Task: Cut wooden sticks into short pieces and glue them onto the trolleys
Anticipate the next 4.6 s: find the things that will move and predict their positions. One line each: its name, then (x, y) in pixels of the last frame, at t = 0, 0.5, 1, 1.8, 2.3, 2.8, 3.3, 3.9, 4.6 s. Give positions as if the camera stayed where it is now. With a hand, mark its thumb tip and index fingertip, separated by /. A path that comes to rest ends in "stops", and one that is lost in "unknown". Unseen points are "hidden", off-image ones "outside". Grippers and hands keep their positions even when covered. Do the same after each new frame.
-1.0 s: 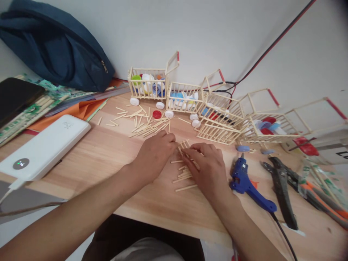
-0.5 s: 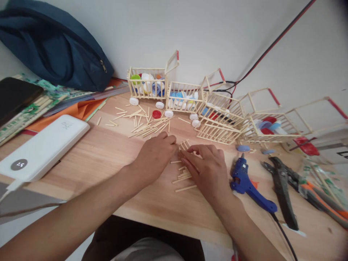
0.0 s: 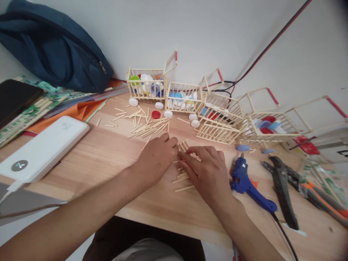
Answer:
short wooden stick: hidden hidden hidden hidden hidden hidden hidden (167, 126) (189, 152)
left hand: (175, 154)/(174, 157) (175, 156)/(174, 158) (174, 155)/(174, 158) (175, 155)/(174, 159) (172, 152)/(174, 155) (162, 133)/(165, 135) (154, 131)/(155, 132) (159, 131)/(159, 132) (194, 157)/(189, 155)
right hand: (183, 160)/(180, 153) (183, 161)/(180, 153) (182, 162)/(180, 152) (181, 162)/(180, 152) (182, 161)/(180, 154) (184, 159)/(182, 153) (200, 151)/(195, 148) (206, 147)/(199, 144) (199, 149)/(196, 154)

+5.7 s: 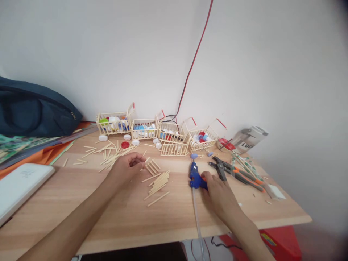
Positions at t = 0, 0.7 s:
blue hot glue gun: (198, 181) (220, 175)
right hand: (205, 186)/(201, 179) (214, 177)/(211, 175)

